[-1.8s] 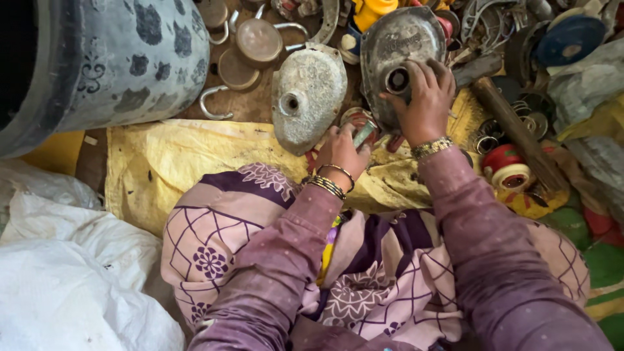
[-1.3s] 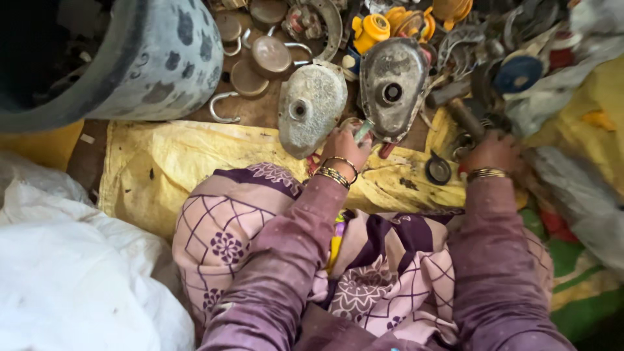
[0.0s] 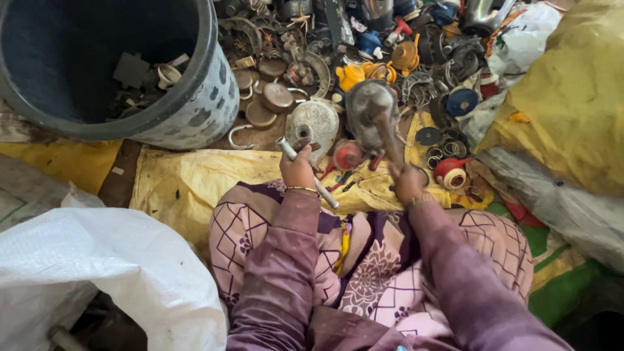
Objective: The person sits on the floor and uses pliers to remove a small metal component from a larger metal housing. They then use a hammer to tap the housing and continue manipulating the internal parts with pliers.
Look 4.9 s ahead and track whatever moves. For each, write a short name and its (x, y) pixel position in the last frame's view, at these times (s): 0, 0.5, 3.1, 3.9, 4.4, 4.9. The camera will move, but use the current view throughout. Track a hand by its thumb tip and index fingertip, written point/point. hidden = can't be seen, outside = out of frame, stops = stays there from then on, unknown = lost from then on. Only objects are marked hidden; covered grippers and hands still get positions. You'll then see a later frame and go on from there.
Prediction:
silver metal rod: (307, 173) (307, 177) (308, 178) (303, 179) (304, 190) (350, 299)
wooden-handled hammer: (388, 137) (436, 113) hidden hidden (377, 169) (391, 163)
left hand: (309, 141)/(306, 135) (307, 146)/(305, 139) (312, 148)/(309, 144) (310, 149)/(309, 143) (305, 156)/(304, 152) (326, 307)/(332, 273)
right hand: (381, 144)/(393, 159) (425, 150)/(427, 164) (467, 89)/(475, 97) unknown

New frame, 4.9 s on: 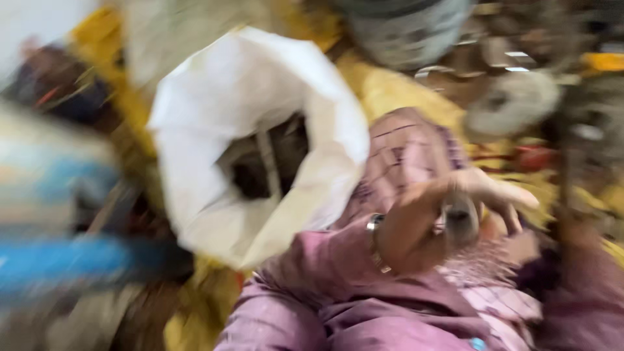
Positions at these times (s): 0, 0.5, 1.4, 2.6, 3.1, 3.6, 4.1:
light grey metal cover: (512, 102) (512, 102) (519, 101) (520, 118) (517, 90) (514, 95) (514, 87)
silver metal rod: (458, 216) (271, 112) hidden hidden hidden hidden hidden
wooden-handled hammer: (577, 180) (566, 180) (581, 226) stops
left hand: (440, 196)/(460, 183) (254, 112)/(223, 92) (503, 96)/(500, 67) (489, 101)/(513, 101) (502, 89)/(522, 78) (500, 92)/(519, 78) (490, 83)/(516, 73)
right hand: (536, 178)/(533, 198) (541, 179)/(537, 189) (612, 219)/(598, 229) (600, 223)/(584, 234) (593, 224)/(582, 236) (588, 224)/(576, 232) (585, 224)/(574, 231)

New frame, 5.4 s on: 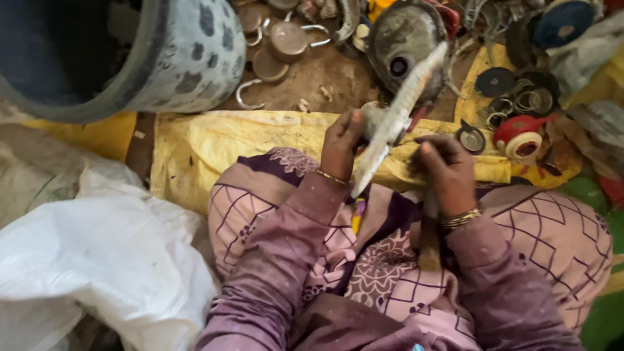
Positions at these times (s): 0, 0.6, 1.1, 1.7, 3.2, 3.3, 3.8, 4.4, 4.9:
light grey metal cover: (398, 119) (415, 145) (430, 153) (432, 157) (416, 141) (418, 137) (376, 132) (330, 93) (299, 100)
left hand: (356, 113)/(371, 117) (381, 133)/(380, 142) (403, 156)/(386, 136) (413, 174)/(395, 140) (394, 146)/(387, 125) (394, 147)/(389, 125) (347, 122)/(361, 121) (300, 94)/(307, 93) (328, 73)/(305, 79)
right hand: (427, 148)/(422, 145) (419, 161)/(415, 151) (415, 175)/(420, 147) (412, 157)/(408, 133) (438, 159)/(435, 142) (433, 161)/(433, 142) (421, 162)/(416, 139) (424, 153)/(419, 139) (450, 18)/(458, 16)

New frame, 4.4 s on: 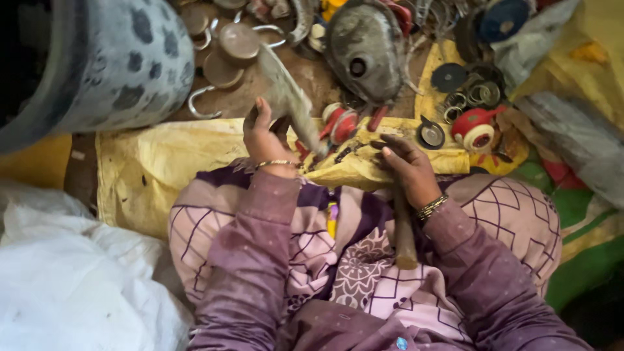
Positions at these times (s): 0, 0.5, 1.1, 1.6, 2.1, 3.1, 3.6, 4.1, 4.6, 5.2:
dark metal gear housing: (366, 51) (361, 47) (317, 85) (332, 87) (327, 91) (379, 123) (379, 124) (305, 67) (328, 89) (320, 73)
light grey metal cover: (290, 98) (253, 108) (259, 116) stops
red-handled pliers: hidden hidden (329, 143) (329, 143) (329, 143) (329, 143) (329, 143) (329, 143) (329, 143) (349, 133)
red and cream gas regulator: (340, 124) (340, 124) (340, 124) (340, 124) (340, 124) (340, 124) (340, 124) (340, 124) (364, 159) (467, 15)
left hand: (258, 101)/(266, 99) (285, 76)/(262, 83) (297, 75)/(285, 84) (303, 81)/(280, 80) (307, 85)/(280, 74) (370, 146)/(370, 92) (380, 126)/(370, 95) (277, 65)/(256, 44) (308, 73)/(297, 49) (315, 62)/(298, 39)
right hand: (388, 152)/(382, 137) (401, 18)/(408, 15) (372, 155)/(377, 122) (394, 140)/(399, 126) (380, 152)/(382, 141) (399, 128)/(397, 132) (393, 138)/(396, 130) (398, 131)/(401, 115) (366, 168)/(373, 142) (348, 147)/(354, 132)

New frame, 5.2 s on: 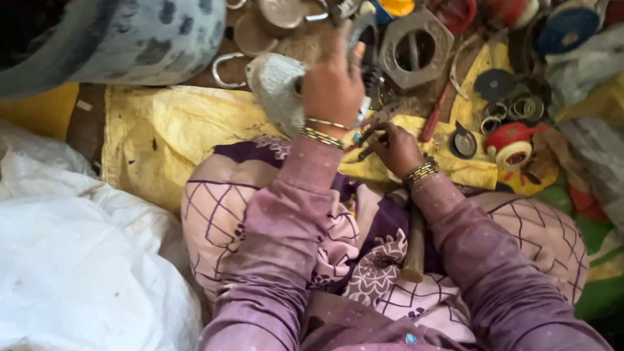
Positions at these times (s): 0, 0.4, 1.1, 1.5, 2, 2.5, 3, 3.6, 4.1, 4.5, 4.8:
dark metal gear housing: (365, 60) (371, 69) (389, 84) (386, 92) (350, 88) (354, 92) (351, 49) (350, 68) (371, 79) stops
red-handled pliers: (374, 127) (373, 128) (531, 100) (552, 94) (513, 115) (435, 122) (455, 126) (441, 130) (425, 135) (425, 132) (433, 138)
left hand: (359, 46)/(344, 17) (369, 47)/(358, 25) (390, 89)/(372, 74) (374, 97)/(362, 83) (343, 91)/(331, 99) (353, 90)/(350, 98) (331, 46)/(334, 56) (334, 55)/(333, 82) (363, 63)/(356, 67) (363, 64)/(357, 66) (364, 69)/(358, 70)
right hand: (369, 140)/(377, 126) (369, 126)/(381, 131) (474, 129)/(476, 130) (489, 123)/(475, 124) (468, 127)/(451, 131) (408, 141)/(395, 139) (430, 154)/(407, 149) (420, 152)/(404, 149) (415, 148)/(402, 150) (417, 148)/(405, 153) (420, 145)/(402, 150)

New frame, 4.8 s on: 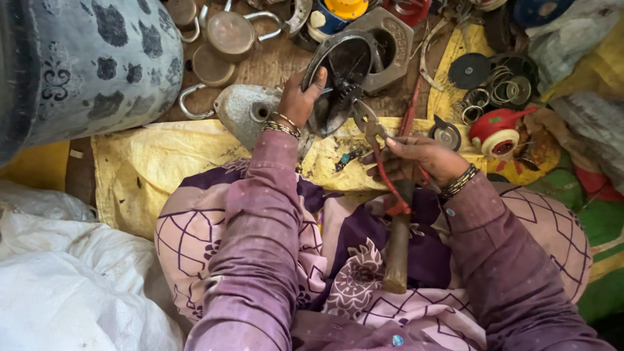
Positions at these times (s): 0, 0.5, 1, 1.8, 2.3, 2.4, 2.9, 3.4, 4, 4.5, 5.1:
dark metal gear housing: (339, 82) (343, 84) (343, 86) (328, 106) (334, 102) (337, 101) (327, 91) (327, 72) (348, 85) (343, 97) (343, 96)
red-handled pliers: (380, 141) (379, 140) (377, 144) (379, 139) (382, 131) (383, 131) (380, 121) (395, 96) (385, 117) (372, 127) (376, 123)
left hand: (326, 71)/(324, 73) (330, 76)/(327, 78) (328, 75)/(325, 83) (296, 60)/(306, 76) (315, 58)/(319, 75) (332, 64)/(322, 76) (321, 80)/(326, 88) (314, 63)/(321, 55) (347, 73)/(345, 64) (343, 72)/(326, 74) (339, 77)/(328, 78)
right hand: (394, 141)/(378, 148) (394, 140)/(377, 147) (389, 142)/(375, 156) (376, 160)/(384, 138) (377, 148)/(387, 135) (377, 147)/(386, 134) (379, 142)/(382, 122) (396, 122)/(392, 105) (378, 134)/(384, 115) (365, 155)/(374, 120) (376, 155)/(379, 115)

